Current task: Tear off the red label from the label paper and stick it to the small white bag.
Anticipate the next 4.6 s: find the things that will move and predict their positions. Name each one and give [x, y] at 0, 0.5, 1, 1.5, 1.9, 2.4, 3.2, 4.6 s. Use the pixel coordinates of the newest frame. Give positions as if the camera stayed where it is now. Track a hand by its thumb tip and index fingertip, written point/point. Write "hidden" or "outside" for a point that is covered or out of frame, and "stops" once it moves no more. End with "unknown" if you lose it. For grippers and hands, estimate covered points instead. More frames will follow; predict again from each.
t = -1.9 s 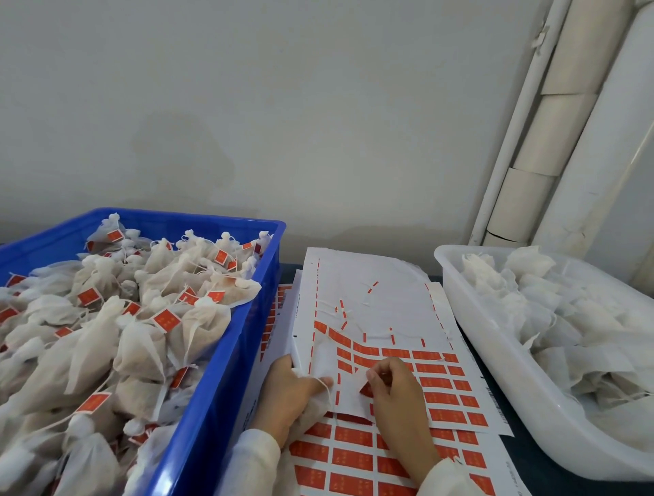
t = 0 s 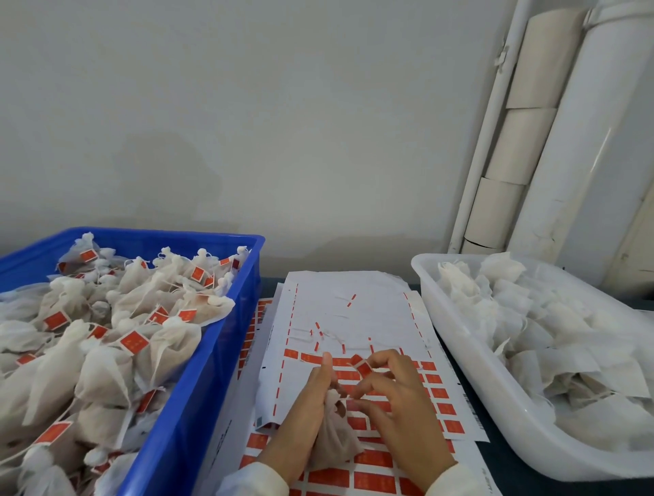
small white drawstring bag: hidden [337, 447] [347, 448] [341, 448] [341, 448] [358, 468] [358, 464] [348, 462]
red label: [361, 365] [377, 350] [366, 381] [362, 383] [360, 388] [360, 395] [360, 393] [362, 401]
right hand: [343, 397]/[344, 401] [372, 359]/[363, 371] [371, 370]/[369, 347] [370, 368]/[363, 353] [365, 373]/[359, 350] [363, 373]/[357, 349] [359, 372]/[356, 353] [352, 392]/[351, 388]

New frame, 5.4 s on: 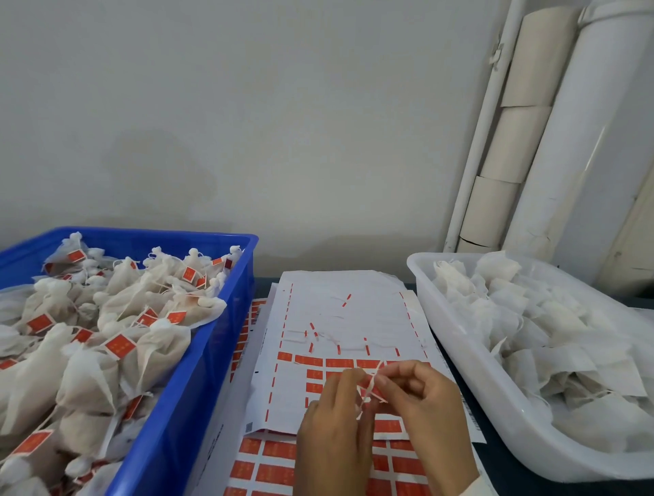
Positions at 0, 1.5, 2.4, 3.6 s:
small white drawstring bag: [366, 450] [347, 454] [350, 457] [343, 476]
red label: [371, 390] [362, 384] [364, 385] [353, 387]
left hand: [385, 394]/[373, 358] [360, 383]/[361, 378] [361, 381]/[362, 375] [349, 383]/[352, 387]
right hand: [371, 379]/[377, 373] [359, 373]/[362, 343] [374, 357]/[364, 354] [355, 378]/[358, 393]

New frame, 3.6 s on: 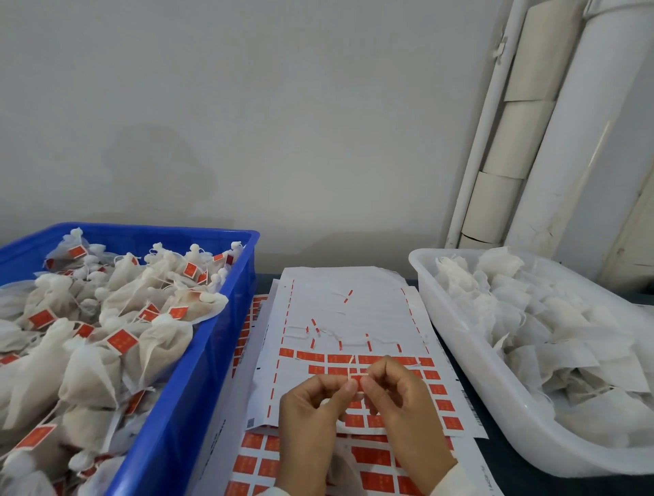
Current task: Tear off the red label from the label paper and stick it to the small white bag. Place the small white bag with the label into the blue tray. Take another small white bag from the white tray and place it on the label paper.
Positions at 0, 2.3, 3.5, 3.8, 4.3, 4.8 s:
small white drawstring bag: [344, 470] [15, 333] stops
small white drawstring bag: hidden hidden [541, 340] [512, 351] [512, 284] [351, 396]

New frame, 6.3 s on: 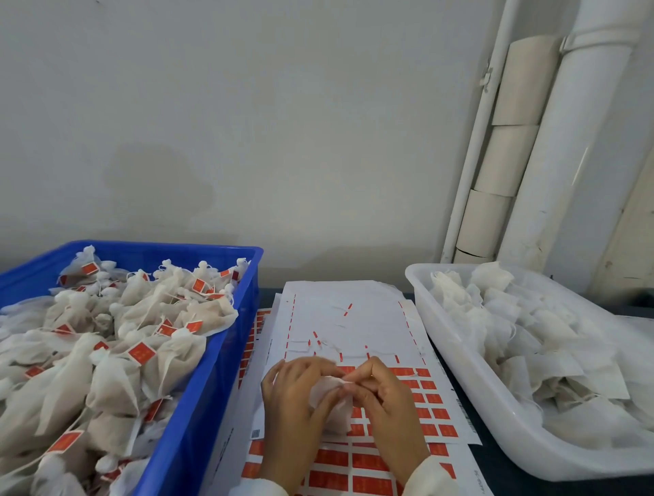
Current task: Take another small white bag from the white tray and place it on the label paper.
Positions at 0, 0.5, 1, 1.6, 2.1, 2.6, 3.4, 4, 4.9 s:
small white drawstring bag: [333, 406] [334, 407] [328, 406] [326, 408] [327, 409] [334, 420] [337, 428] stops
left hand: [361, 391]/[354, 375] [348, 382]/[340, 371] [339, 375]/[331, 369] [339, 381]/[327, 373] [334, 370]/[339, 370] [342, 398]/[350, 387] [344, 389]/[359, 402] [346, 387]/[352, 400] [344, 390]/[348, 388]
right hand: [345, 379]/[342, 382] [350, 380]/[349, 386] [373, 370]/[376, 377] [374, 373]/[384, 380] [336, 410]/[329, 396] [337, 419]/[337, 413] [355, 389]/[347, 392] [347, 392]/[343, 396] [347, 392]/[347, 395]

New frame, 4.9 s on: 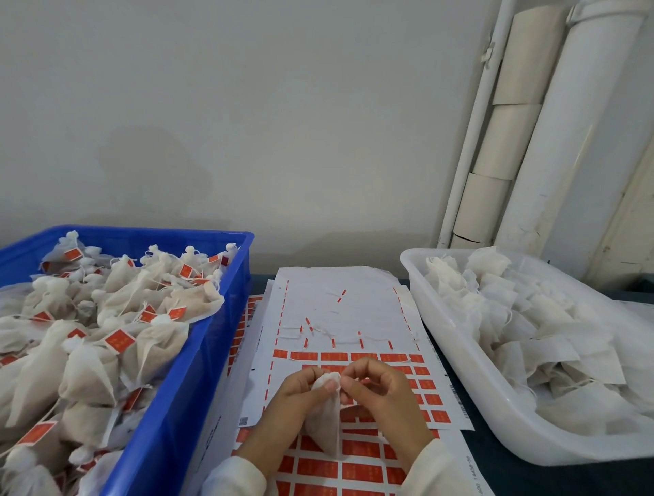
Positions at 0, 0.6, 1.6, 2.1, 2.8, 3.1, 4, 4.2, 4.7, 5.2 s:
left hand: [334, 377]/[339, 375] [341, 387]/[347, 381] [340, 383]/[342, 380] [341, 386]/[348, 382] [337, 380]/[351, 389] [337, 385]/[358, 389] [335, 374]/[345, 386] [338, 383]/[353, 395] [339, 383]/[350, 395] [330, 368]/[345, 381]

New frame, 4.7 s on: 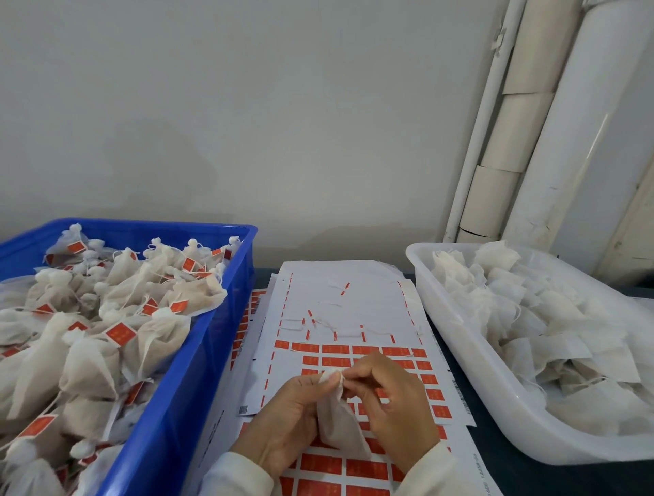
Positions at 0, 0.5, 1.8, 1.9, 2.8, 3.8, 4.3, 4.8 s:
small white drawstring bag: [338, 416] [335, 405] [333, 406] [332, 405] [333, 394] [337, 406] [333, 406] [339, 405]
left hand: [344, 378]/[355, 391] [335, 364]/[349, 376] [340, 364]/[345, 372] [340, 363]/[347, 364] [335, 363]/[344, 373] [333, 367]/[344, 375] [325, 364]/[333, 374] [335, 366]/[342, 361]
right hand: [343, 376]/[339, 382] [349, 371]/[352, 380] [368, 354]/[364, 340] [344, 370]/[339, 361] [340, 443]/[334, 406] [340, 379]/[340, 380] [340, 384]/[335, 386] [339, 381]/[335, 385]

